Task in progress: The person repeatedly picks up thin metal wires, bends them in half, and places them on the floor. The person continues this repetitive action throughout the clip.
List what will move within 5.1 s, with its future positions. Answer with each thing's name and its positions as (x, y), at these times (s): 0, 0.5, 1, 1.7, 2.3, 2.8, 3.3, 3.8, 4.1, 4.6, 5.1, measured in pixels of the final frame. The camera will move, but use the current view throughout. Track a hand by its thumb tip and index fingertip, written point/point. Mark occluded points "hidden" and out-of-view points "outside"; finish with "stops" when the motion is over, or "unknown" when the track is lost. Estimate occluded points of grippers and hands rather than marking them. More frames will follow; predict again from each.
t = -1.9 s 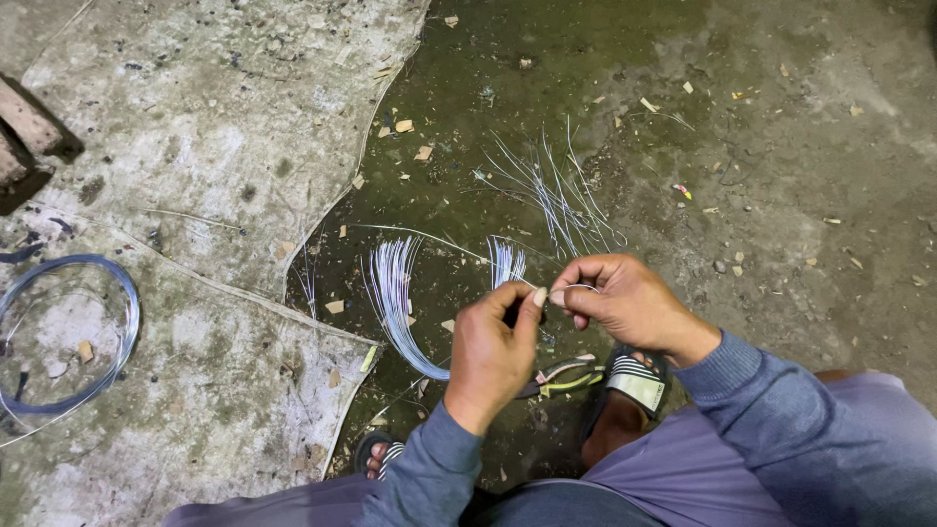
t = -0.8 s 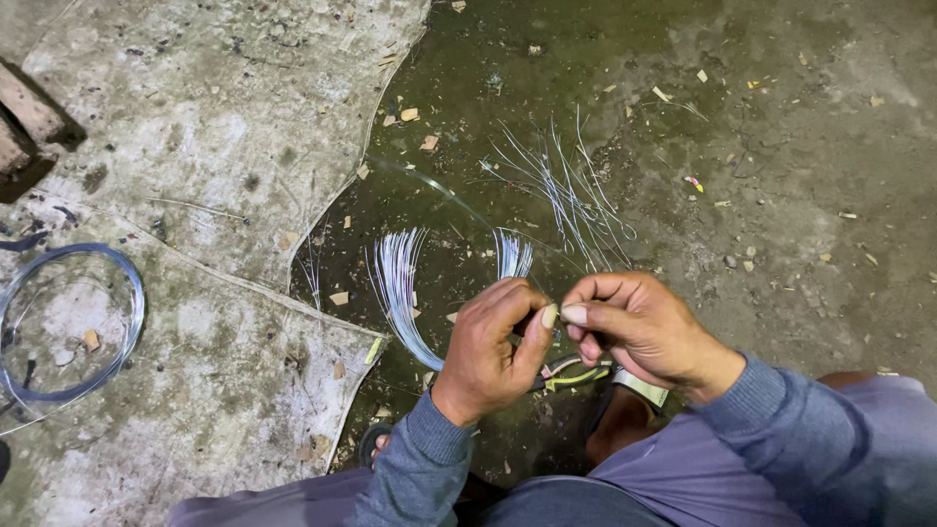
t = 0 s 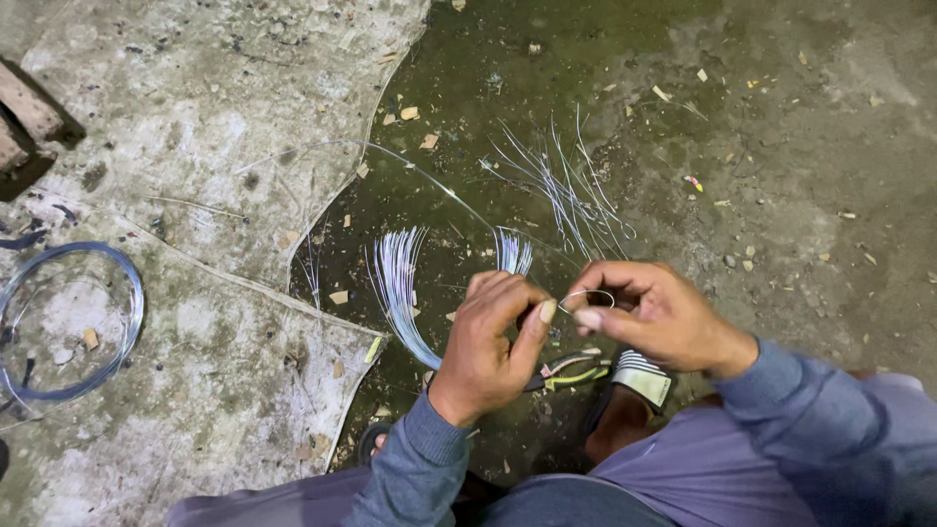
thin metal wire: (480, 218) (498, 211) (547, 277) (576, 302) (761, 155) (686, 128) hidden hidden hidden hidden hidden
thin metal wire: hidden hidden hidden hidden hidden hidden hidden (562, 323) (573, 315) (570, 335) (519, 392)
left hand: (550, 309)/(541, 312) (554, 315)/(549, 324) (549, 309)/(546, 304) (555, 316)/(554, 310) (469, 334)/(473, 322) (450, 373)/(452, 363) (469, 356)/(464, 355) (553, 331)/(556, 320) (504, 277)/(500, 275) (366, 259)/(364, 230) (419, 253)/(429, 230)
right hand: (585, 320)/(570, 307) (572, 316)/(567, 316) (575, 321)/(578, 304) (593, 290)/(628, 296) (878, 106)/(892, 131) (737, 129)/(734, 138) (597, 310)/(601, 292) (559, 262)/(554, 251) (631, 201)/(616, 178) (641, 203)/(643, 167) (553, 295)/(528, 263)

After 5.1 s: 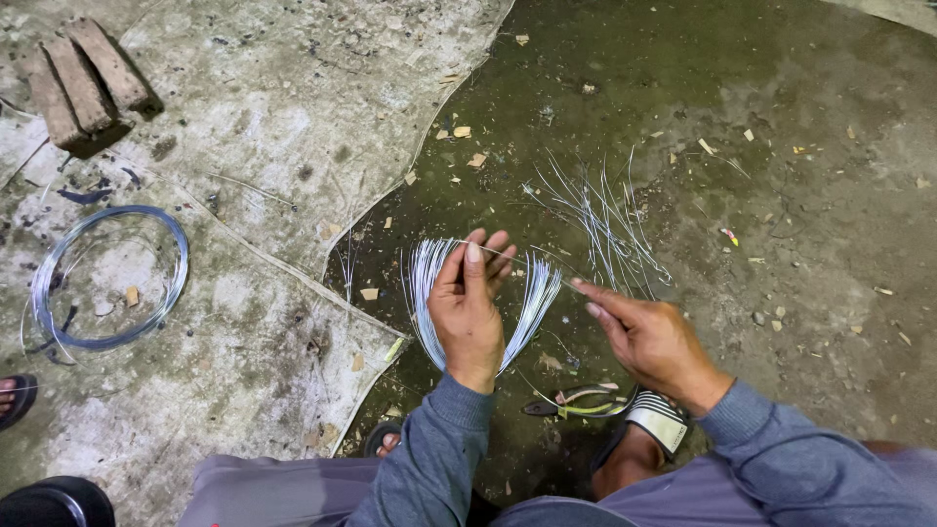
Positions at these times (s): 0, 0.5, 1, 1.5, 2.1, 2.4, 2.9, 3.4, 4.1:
thin metal wire: (549, 400) (561, 274) (594, 283) (574, 336) (525, 317) (527, 308) (522, 313) (542, 243) (525, 255)
left hand: (474, 254)/(483, 235) (538, 270)/(542, 258) (589, 296)/(591, 282) (542, 269)/(557, 259) (462, 252)/(477, 244) (368, 254)/(388, 253) (319, 277)/(338, 273) (438, 239)/(408, 226) (590, 303)/(593, 299)
right hand: (591, 313)/(572, 279) (578, 319)/(572, 292) (602, 286)/(609, 266) (590, 297)/(593, 260) (546, 338)/(543, 331) (608, 328)/(617, 319) (629, 333)/(638, 322) (625, 286)/(626, 287) (609, 315)/(598, 315)

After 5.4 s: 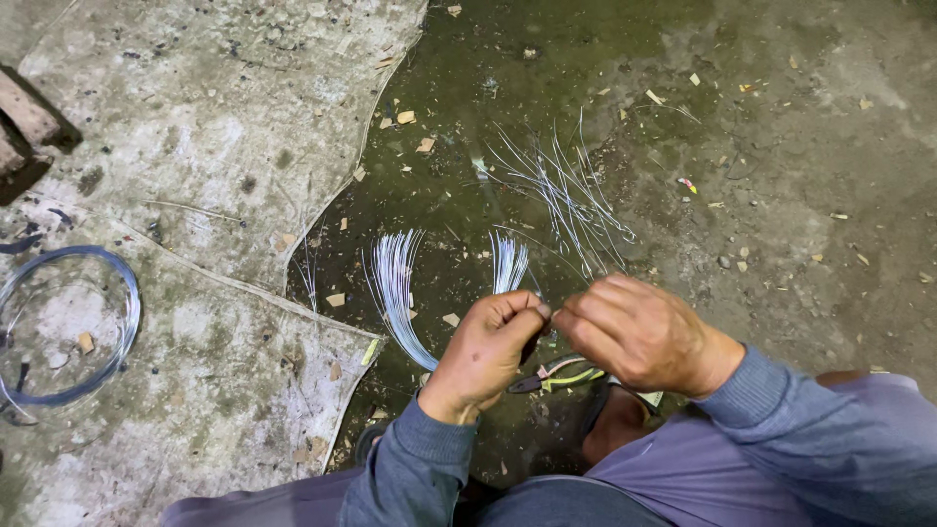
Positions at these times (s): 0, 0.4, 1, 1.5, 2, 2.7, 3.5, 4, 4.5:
thin metal wire: (508, 234) (544, 292) (539, 255) (558, 315) (535, 236) (535, 268) (683, 237) (670, 120) hidden
left hand: (545, 307)/(551, 325) (551, 309)/(540, 309) (551, 316)/(545, 340) (559, 320)/(550, 314) (551, 324)/(542, 346) (536, 307)/(547, 285) (532, 325)/(534, 316) (445, 376)/(443, 350) (448, 368)/(448, 372)
right hand: (576, 335)/(562, 313) (576, 307)/(568, 314) (579, 346)/(571, 324) (580, 316)/(573, 322) (573, 340)/(570, 326) (572, 303)/(591, 315) (813, 148)/(840, 178) (737, 143)/(726, 148) (653, 245)/(669, 216)

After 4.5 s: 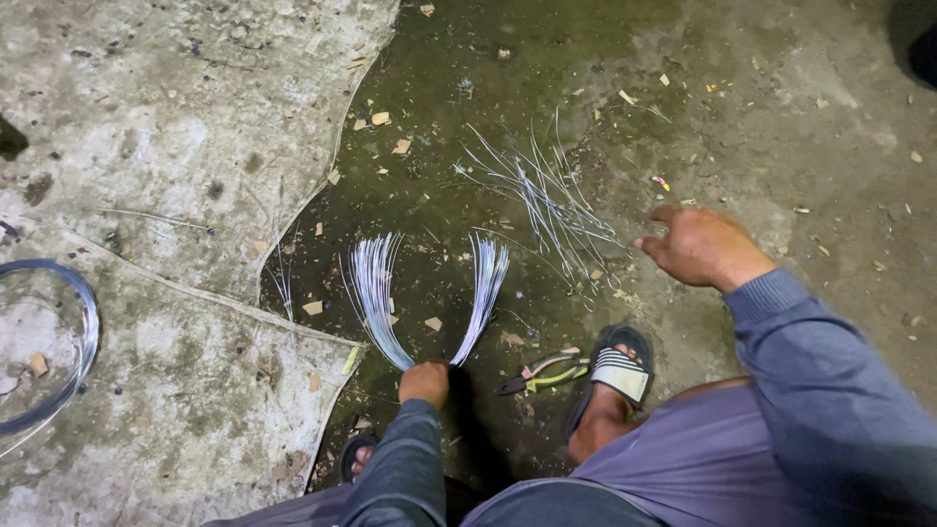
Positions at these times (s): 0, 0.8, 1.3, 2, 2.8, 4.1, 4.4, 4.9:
thin metal wire: hidden hidden hidden hidden (535, 321) (514, 399) (544, 442) (535, 270)
left hand: (438, 374)/(437, 378) (434, 366)/(434, 368) (437, 372)/(434, 377) (435, 366)/(435, 371) (502, 290)/(494, 286) (369, 258)/(367, 230) (400, 256)/(409, 237) (521, 283)/(523, 271)
right hand: (642, 246)/(656, 217) (617, 267)/(611, 230) (602, 284)/(597, 248) (603, 287)/(592, 251) (565, 272)/(562, 237) (558, 303)/(540, 278) (528, 355)/(510, 349) (553, 279)/(553, 255)

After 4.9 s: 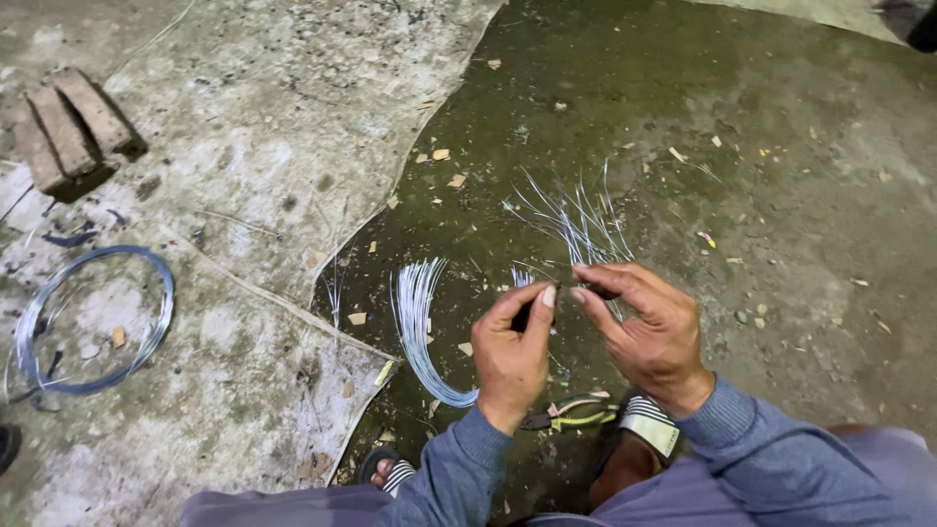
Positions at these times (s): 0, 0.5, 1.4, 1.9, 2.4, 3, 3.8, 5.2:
thin metal wire: (564, 285) (566, 288) (511, 320) (503, 319) (509, 312) (511, 270) (508, 269) (527, 240)
left hand: (550, 296)/(553, 287) (559, 299)/(565, 293) (432, 261)/(448, 257) (299, 294)/(318, 289) (304, 290)/(324, 285) (581, 310)/(569, 282) (571, 304)/(574, 300) (570, 317)/(562, 324)
right hand: (580, 294)/(581, 271) (574, 298)/(575, 269) (544, 339)/(546, 332) (607, 331)/(618, 320) (613, 329)/(617, 322) (598, 304)/(601, 299) (600, 311)/(588, 317) (599, 334)/(593, 315)

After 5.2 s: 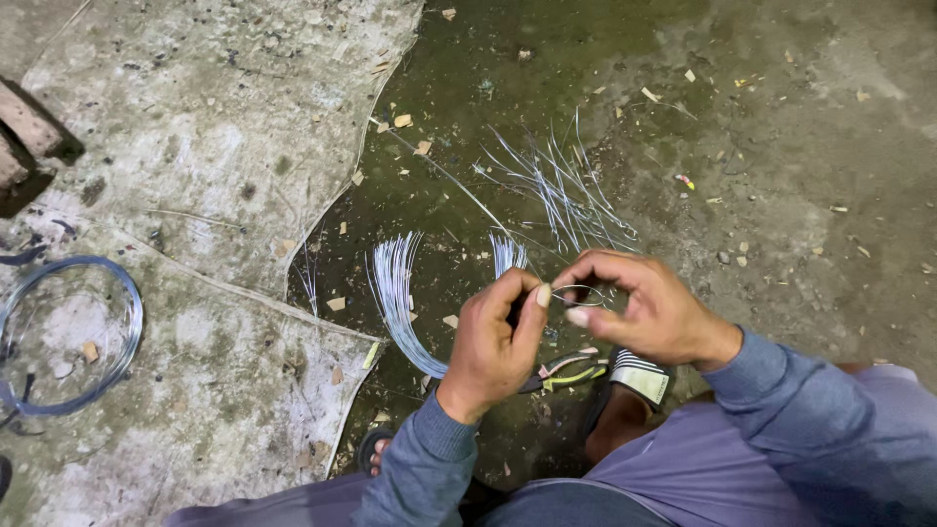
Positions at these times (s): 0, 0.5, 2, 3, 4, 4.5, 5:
thin metal wire: (490, 217) (499, 204) (536, 252) (604, 297) (639, 144) hidden hidden
left hand: (544, 297)/(537, 305) (548, 304)/(543, 318) (541, 306)/(537, 294) (562, 334)/(569, 314) (450, 376)/(453, 371) (450, 368)/(451, 374) (453, 339)/(456, 325)
right hand: (576, 311)/(569, 291) (569, 308)/(567, 303) (567, 313)/(569, 298) (644, 273)/(651, 281) (697, 155)/(695, 165) (580, 317)/(582, 276) (583, 304)/(583, 274)

